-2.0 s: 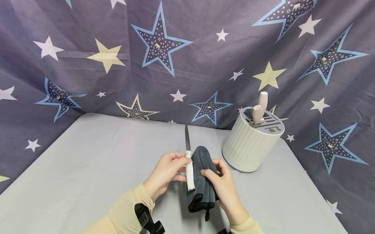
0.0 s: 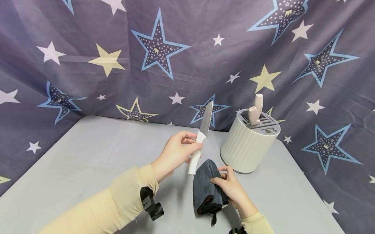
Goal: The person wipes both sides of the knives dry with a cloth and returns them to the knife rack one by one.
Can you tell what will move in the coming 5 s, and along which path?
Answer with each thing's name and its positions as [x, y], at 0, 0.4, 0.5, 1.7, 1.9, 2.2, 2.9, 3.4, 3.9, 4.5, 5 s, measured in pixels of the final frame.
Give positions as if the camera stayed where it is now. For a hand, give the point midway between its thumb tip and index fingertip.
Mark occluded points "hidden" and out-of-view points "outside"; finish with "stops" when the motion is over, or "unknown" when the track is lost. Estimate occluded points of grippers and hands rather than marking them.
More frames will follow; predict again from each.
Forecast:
white-handled knife: [201, 137] [211, 135] [214, 133] [231, 126] [231, 123] [232, 121] [242, 120] [250, 118] [257, 117] [260, 110] [264, 112]
left hand: [195, 140] [204, 137] [206, 137] [218, 127] [217, 126] [219, 124] [229, 118] [238, 116] [249, 115] [252, 106] [256, 104]

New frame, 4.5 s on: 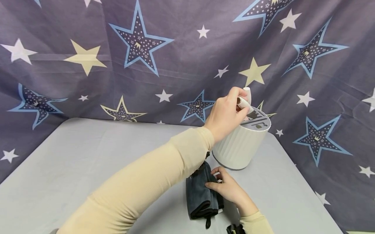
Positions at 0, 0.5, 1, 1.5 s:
white-handled knife: [247, 106] [251, 108] [261, 107] [261, 107]
left hand: [240, 101] [244, 100] [247, 104] [242, 109]

